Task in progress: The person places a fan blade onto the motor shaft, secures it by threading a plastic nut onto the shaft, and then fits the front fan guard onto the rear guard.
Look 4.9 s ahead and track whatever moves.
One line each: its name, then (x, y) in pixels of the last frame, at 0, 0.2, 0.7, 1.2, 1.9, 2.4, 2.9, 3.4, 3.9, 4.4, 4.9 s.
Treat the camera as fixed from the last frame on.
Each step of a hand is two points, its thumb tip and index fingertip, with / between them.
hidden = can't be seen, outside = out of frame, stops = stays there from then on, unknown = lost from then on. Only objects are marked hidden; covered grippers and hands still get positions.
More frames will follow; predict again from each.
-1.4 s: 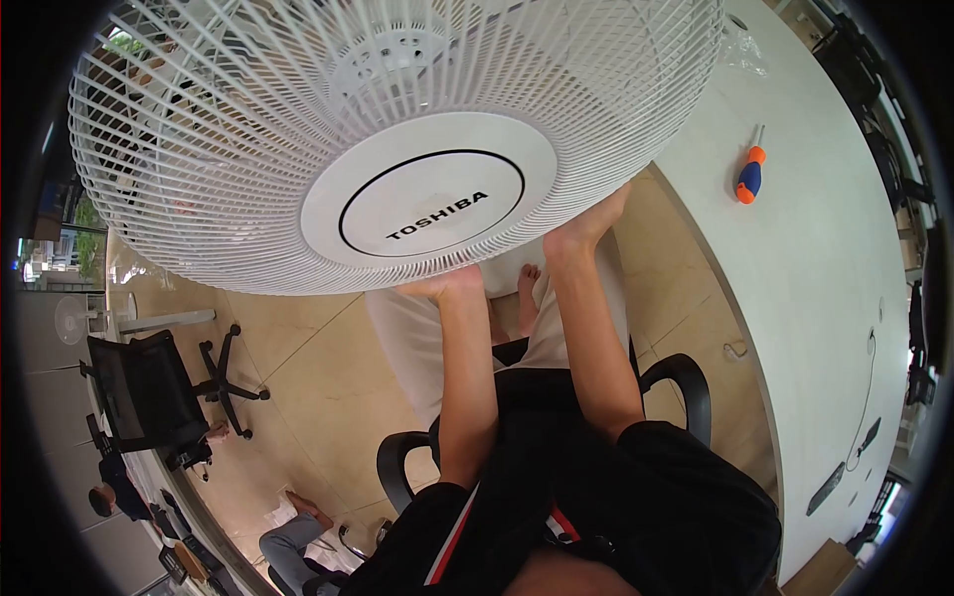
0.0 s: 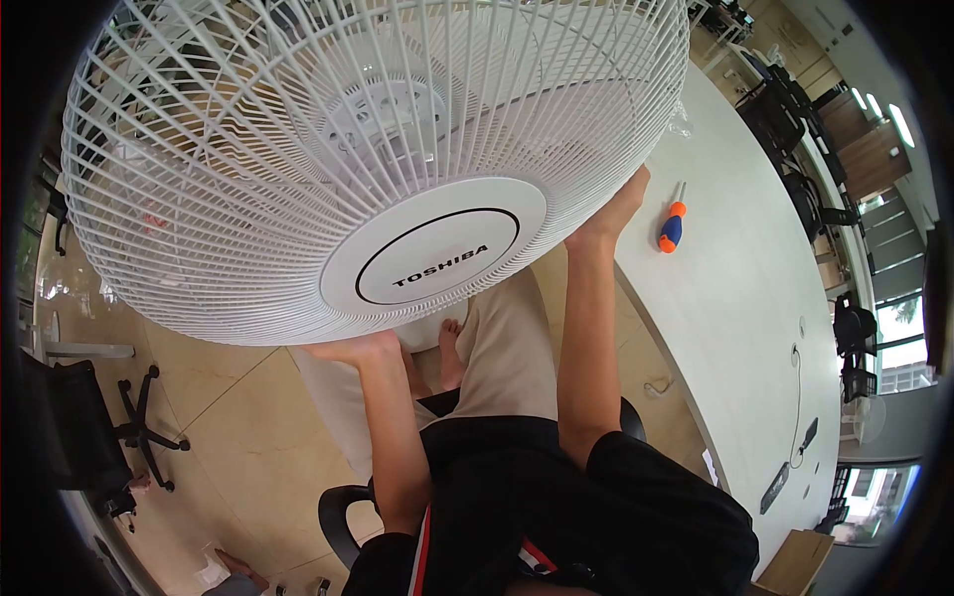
white Toshiba front fan guard: (395, 186) (395, 188) (396, 182) (380, 140) (388, 134) (389, 130) (375, 139) (387, 132) (399, 127) (408, 126) (411, 124)
left hand: (286, 318)/(293, 267) (288, 314)/(293, 266) (288, 315)/(292, 269) (285, 317)/(289, 277) (742, 176)/(746, 143) (635, 147)/(619, 131) (638, 150)/(627, 132) unknown
right hand: (638, 154)/(603, 126) (634, 153)/(599, 130) (632, 152)/(597, 129) (633, 178)/(583, 149) (590, 199)/(549, 180) (587, 196)/(548, 175) (593, 196)/(556, 173) (591, 193)/(563, 165) (648, 153)/(608, 125) (658, 124)/(620, 101) (660, 123)/(631, 104)

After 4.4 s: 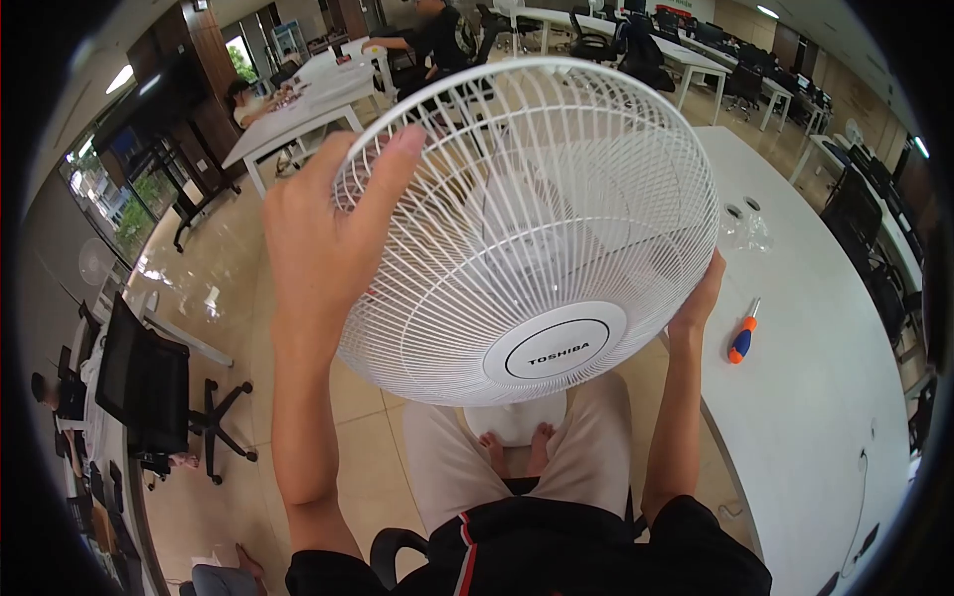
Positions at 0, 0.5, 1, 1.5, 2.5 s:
white Toshiba front fan guard: (534, 256) (535, 253) (582, 274) (509, 250) (514, 302)
left hand: (415, 142)/(384, 156) (427, 150)/(391, 158) (389, 162)/(372, 151) (333, 187)/(330, 181) (330, 327)/(342, 303)
right hand: (714, 248)/(687, 232) (716, 247)/(696, 233) (717, 247)/(692, 232) (710, 251)/(685, 232) (662, 320)/(648, 297)

